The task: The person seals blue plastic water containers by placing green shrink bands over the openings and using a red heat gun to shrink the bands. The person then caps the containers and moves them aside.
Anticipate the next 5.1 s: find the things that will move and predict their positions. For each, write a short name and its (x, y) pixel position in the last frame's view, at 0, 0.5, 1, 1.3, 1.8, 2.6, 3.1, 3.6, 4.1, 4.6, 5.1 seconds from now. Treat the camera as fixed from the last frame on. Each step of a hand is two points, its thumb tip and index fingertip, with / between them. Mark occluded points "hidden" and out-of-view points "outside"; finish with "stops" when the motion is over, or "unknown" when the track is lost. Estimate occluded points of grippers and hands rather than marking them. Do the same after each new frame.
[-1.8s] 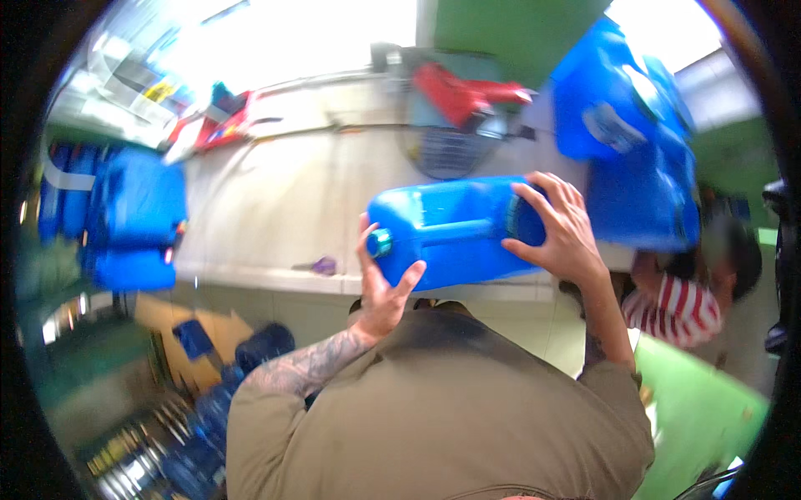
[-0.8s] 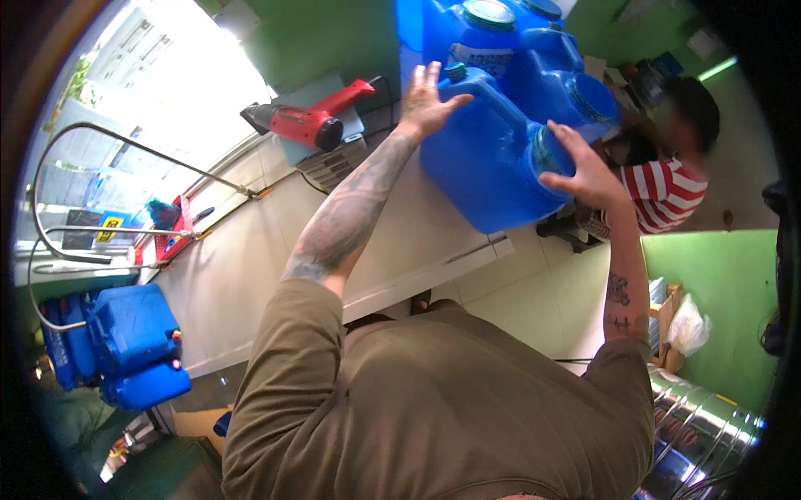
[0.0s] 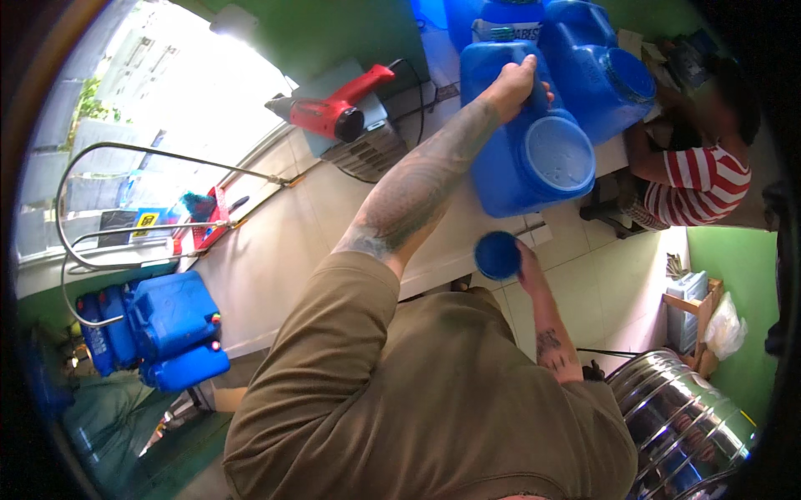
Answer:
blue screw lid: (497, 255) (447, 228) stops
green shrink band: hidden hidden hidden hidden hidden hidden hidden (400, 172) (359, 196) (495, 188) (555, 149)
left hand: (531, 56)/(538, 76) (386, 247)/(385, 232) (361, 285)/(364, 274) (359, 288)/(362, 277) (337, 295)/(339, 284) (346, 288)/(350, 277) (342, 239)/(349, 227) (368, 203)/(373, 195) (352, 190)/(359, 182) (457, 204)/(470, 148) (563, 161)/(567, 130)
right hand: (522, 241)/(512, 240) (402, 196)/(398, 175) (410, 185)/(403, 169) (406, 189)/(408, 179) (397, 210)/(411, 203) (397, 168)/(399, 160) (403, 159)/(400, 152) (399, 168)/(400, 162) (362, 209)/(363, 185) (547, 196)/(550, 196) (603, 158)/(598, 143)

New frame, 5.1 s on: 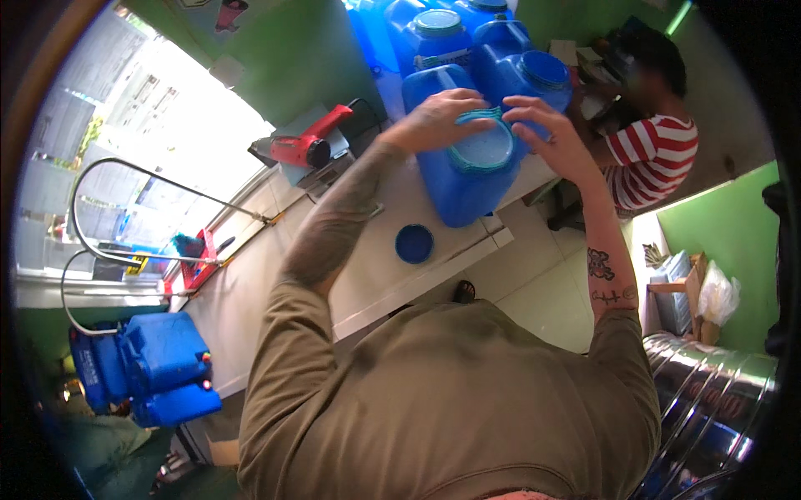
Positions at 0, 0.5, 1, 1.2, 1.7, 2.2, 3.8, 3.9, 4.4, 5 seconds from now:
blue water container: (461, 156) (461, 156) (461, 156) (461, 156) (461, 135) (460, 140) (452, 129) (452, 129) (458, 142) (458, 142)
red heat gun: (298, 147) (297, 148) (294, 149) (342, 125) (593, 251) (604, 251) (558, 157) (550, 147) (536, 163) (563, 176)
left hand: (490, 148)/(490, 124) (402, 212)/(392, 184) (326, 277)/(321, 260) (305, 254)/(295, 228) (479, 186)/(443, 121) (478, 175)/(452, 125) (494, 178)/(444, 120) (493, 177)/(446, 120) (469, 189)/(448, 120) (351, 233)/(344, 223)
right hand: (515, 131)/(509, 121) (334, 119)/(330, 109) (307, 159)/(311, 144) (351, 179)/(358, 173) (552, 268)/(567, 246) (611, 278)/(585, 259) (584, 197)/(579, 184) (581, 198)/(577, 184) (564, 202)/(558, 184) (566, 223)/(552, 202)

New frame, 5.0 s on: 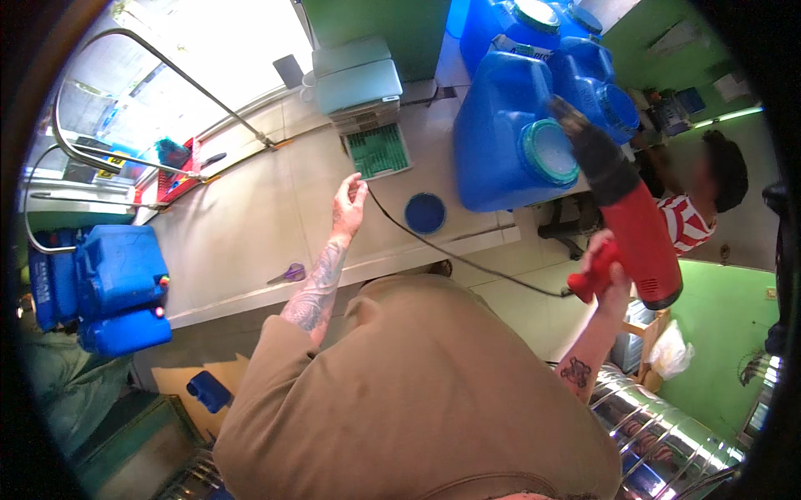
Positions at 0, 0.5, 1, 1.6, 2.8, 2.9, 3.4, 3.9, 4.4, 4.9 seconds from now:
blue water container: (509, 135) (509, 135) (509, 135) (509, 135) (509, 135) (509, 135) (510, 129) (512, 121) (520, 101) (523, 106)
blue screw lid: (424, 212) (424, 212) (423, 215) (534, 239) (542, 152) (553, 159) (542, 158) (544, 159) (556, 126) (569, 126)
red heat gun: (630, 225) (352, 91) (350, 70) stops
left hand: (368, 184)/(362, 171) (377, 229)/(372, 216) (394, 190)/(386, 169) (392, 158)/(378, 137) (523, 131)/(487, 87) (561, 180)/(542, 120) (535, 190)/(566, 140) (527, 206)/(505, 128) (547, 174)/(528, 107) (555, 169)/(541, 109)
right hand: (613, 264)/(599, 235) (385, 85)/(354, 67) (424, 194)/(437, 186) (541, 240)/(546, 238) (503, 116)/(495, 87) (539, 110)/(527, 91) (570, 133)/(563, 119) (576, 147)/(568, 135) (589, 111)/(580, 106) (620, 107)/(632, 103)

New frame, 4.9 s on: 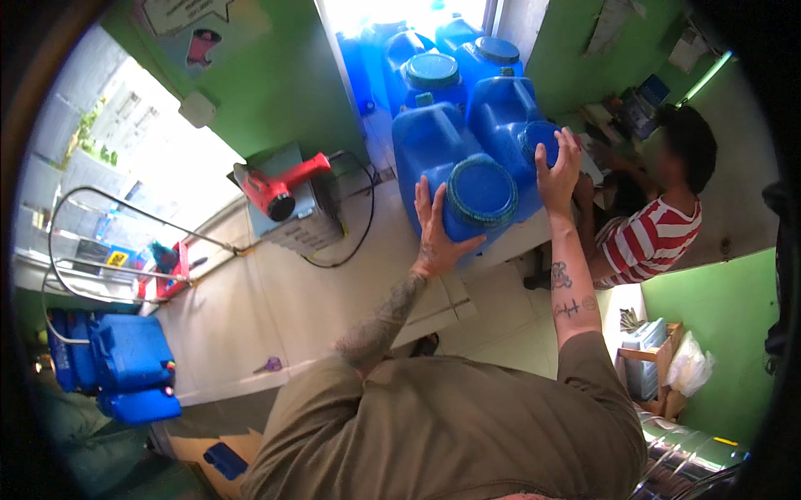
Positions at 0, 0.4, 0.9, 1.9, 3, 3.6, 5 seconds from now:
blue water container: (448, 175) (443, 188) stops
blue screw lid: (482, 190) (475, 191) (489, 168) hidden hidden hidden hidden
blue water container: (130, 352) (130, 352) (130, 352) (130, 352) (133, 349) (175, 332) (197, 324)
blue water container: (139, 406) (139, 406) (139, 406) (139, 406) (142, 405) (148, 374) (148, 343)
blue screw lid with pale inside: hidden (106, 375) (106, 375) (106, 375) (127, 378) (145, 372) (146, 339)
blue screw lid: hidden (110, 417) (110, 417) (110, 417) (121, 418) (128, 404) (122, 373)
left hand: (480, 241)/(442, 185) (478, 246)/(440, 188) (353, 361)/(348, 341) (228, 400)/(227, 391) (119, 409)/(117, 408) (126, 374)/(117, 356) (131, 323)/(125, 316)
right hand: (540, 145)/(558, 132) (472, 182)/(485, 138) (465, 174)/(487, 144) (193, 340)/(192, 329) (122, 353)/(115, 332) (151, 340)/(151, 321) (159, 312)/(156, 292)

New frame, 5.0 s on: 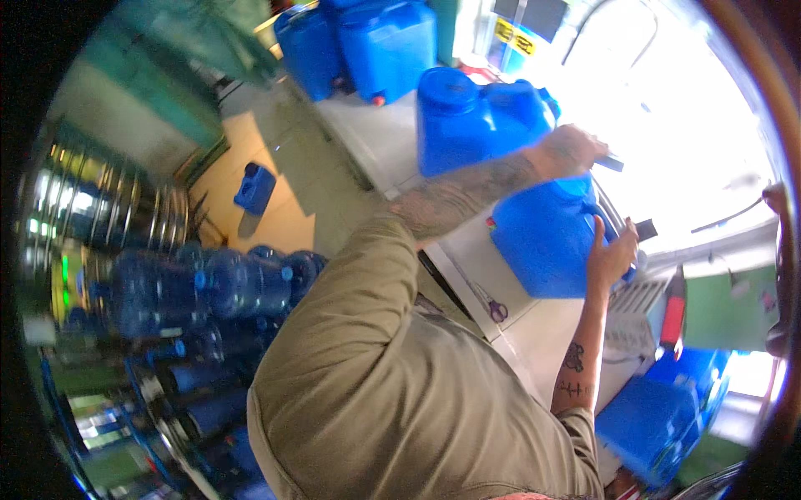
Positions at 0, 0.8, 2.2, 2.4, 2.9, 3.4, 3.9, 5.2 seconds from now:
blue water container: (557, 237) (578, 248) (549, 253) (573, 234) (601, 226) (604, 230) (597, 232) (597, 232)
blue water container: (479, 122) (479, 122) (479, 122) (479, 122) (479, 122) (479, 122) (486, 132) (477, 150)
blue screw lid with pale inside: (569, 187) (520, 357) stops
blue screw lid: (447, 90) (447, 90) (447, 90) (447, 90) (447, 90) (447, 90) (453, 95) (464, 93)
left hand: (596, 172)/(602, 160) (595, 261)/(605, 244) (548, 197)/(554, 184) (568, 197)/(570, 176) (610, 212)/(604, 187) (614, 210)/(605, 184) (492, 74)/(475, 62) (435, 118)/(482, 96)
right hand: (604, 218)/(627, 219) (533, 369)/(541, 373) (579, 307)/(567, 311) (567, 276)/(560, 278) (573, 259)/(585, 257) (593, 250)/(595, 248) (624, 306)/(627, 303) (499, 126)/(519, 117)

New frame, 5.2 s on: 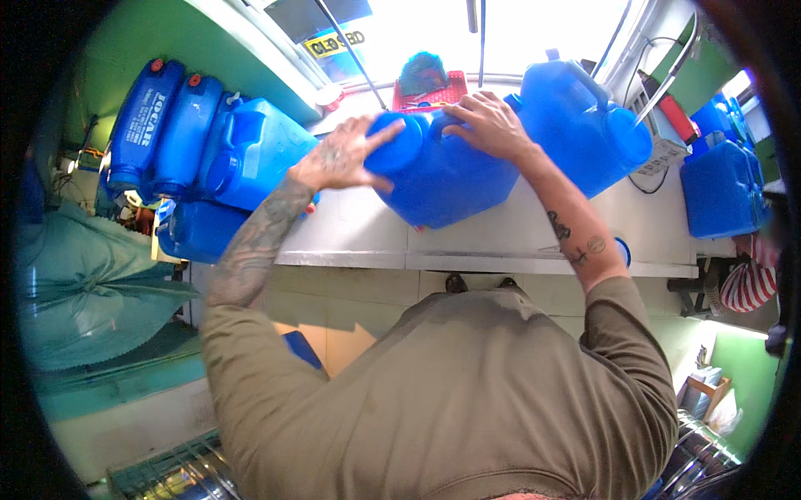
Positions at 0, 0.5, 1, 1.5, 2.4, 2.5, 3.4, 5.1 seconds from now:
blue water container: (444, 169) (442, 154) (448, 154) (446, 147) (465, 154) (455, 156) (446, 126) (516, 121)
blue screw lid: (393, 142) (395, 107) (445, 110) (514, 245) stops
left hand: (391, 186)/(401, 125) (413, 127)/(383, 84) (436, 116)/(444, 87) (461, 131)/(461, 109) (407, 158)/(416, 159) (397, 161)/(405, 161) (430, 101)/(413, 87) (615, 146)/(593, 120)
right hand: (444, 134)/(446, 108) (442, 117)/(454, 97) (467, 126)/(475, 102) (529, 241)/(544, 231) (496, 197)/(534, 147) (497, 194)/(537, 147) (480, 137)/(487, 134) (607, 181)/(628, 143)

